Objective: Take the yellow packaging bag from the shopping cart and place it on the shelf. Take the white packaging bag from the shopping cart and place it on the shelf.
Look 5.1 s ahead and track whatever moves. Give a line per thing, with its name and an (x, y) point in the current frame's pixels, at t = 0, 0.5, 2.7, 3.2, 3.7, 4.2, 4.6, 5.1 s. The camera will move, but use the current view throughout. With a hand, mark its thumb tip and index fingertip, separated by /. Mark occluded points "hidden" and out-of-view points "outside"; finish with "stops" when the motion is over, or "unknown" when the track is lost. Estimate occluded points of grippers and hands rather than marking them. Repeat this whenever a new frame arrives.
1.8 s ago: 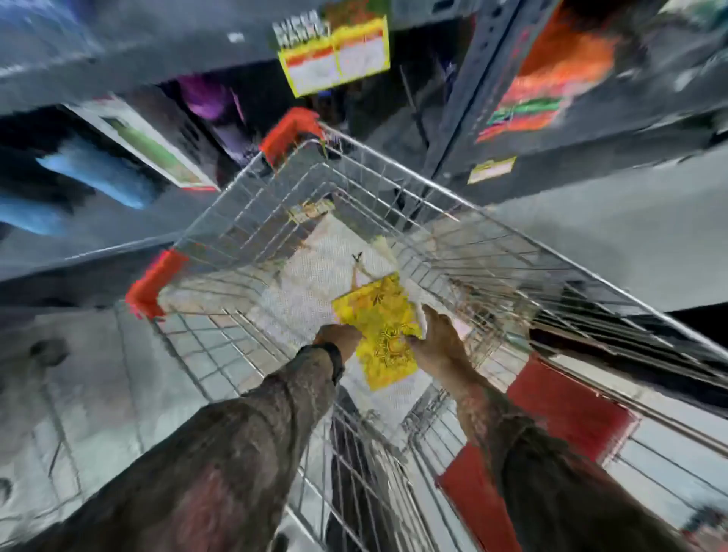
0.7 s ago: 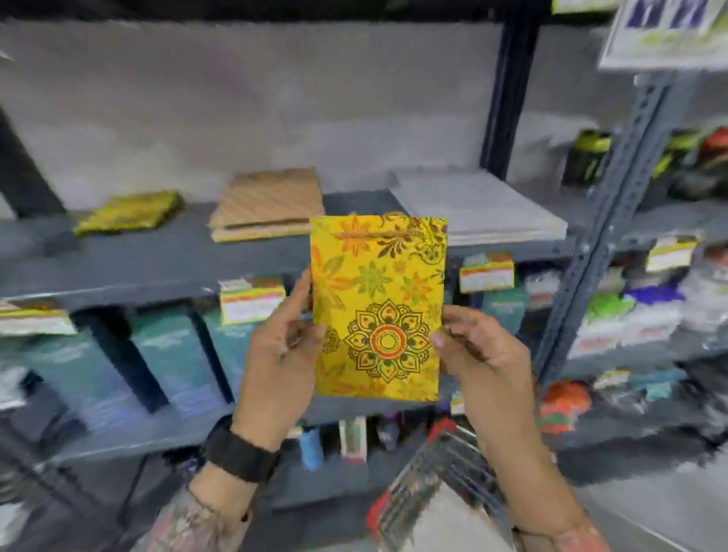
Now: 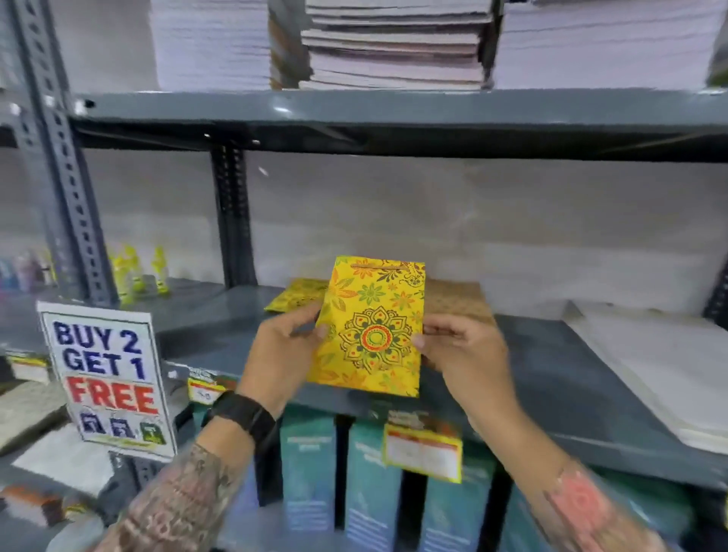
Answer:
yellow floral packaging bag: (370, 326) (307, 286) hidden hidden (306, 293) stops
white dotted packaging bag: hidden hidden outside outside outside outside (698, 376) (715, 378)
left hand: (323, 335)/(344, 310) (280, 289)/(289, 280) unknown
right hand: (411, 343)/(413, 323) (316, 296)/(329, 290) outside outside outside outside outside outside

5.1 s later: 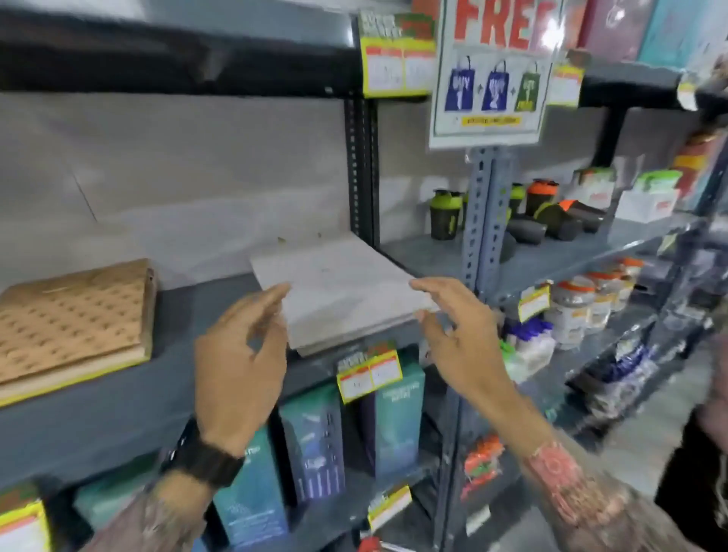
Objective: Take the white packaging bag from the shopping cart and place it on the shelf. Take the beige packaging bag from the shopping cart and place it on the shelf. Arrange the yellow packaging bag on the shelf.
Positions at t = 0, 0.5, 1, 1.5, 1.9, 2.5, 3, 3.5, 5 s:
beige packaging bag: outside outside outside outside outside (201, 523) outside (38, 319) (57, 313)
left hand: (278, 316)/(286, 284) outside unknown
right hand: (423, 309)/(412, 284) outside outside outside outside (344, 466)/(342, 451) (73, 358)/(25, 341) (127, 304)/(125, 310) outside/(40, 236)

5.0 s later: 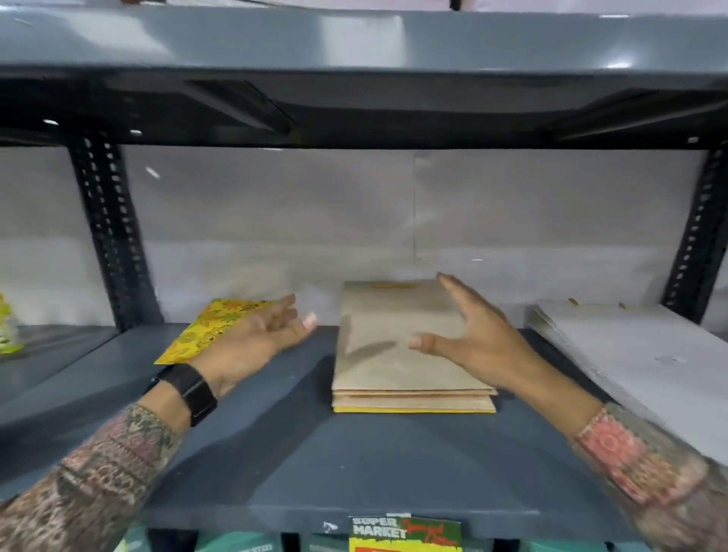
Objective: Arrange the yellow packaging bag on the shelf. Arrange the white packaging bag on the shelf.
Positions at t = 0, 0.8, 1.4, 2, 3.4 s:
yellow floral packaging bag: (216, 327) (218, 332) (219, 328) (250, 329) hidden
white dotted packaging bag: (665, 370) (665, 370) (665, 370) (665, 370) (636, 368)
left hand: (317, 326)/(299, 296) (198, 300)/(204, 321) (191, 374)/(210, 315) (421, 308)/(411, 252) outside/(659, 386)
right hand: (408, 340)/(436, 270) (237, 296)/(242, 310) (211, 372)/(251, 323) (494, 316)/(489, 231) outside

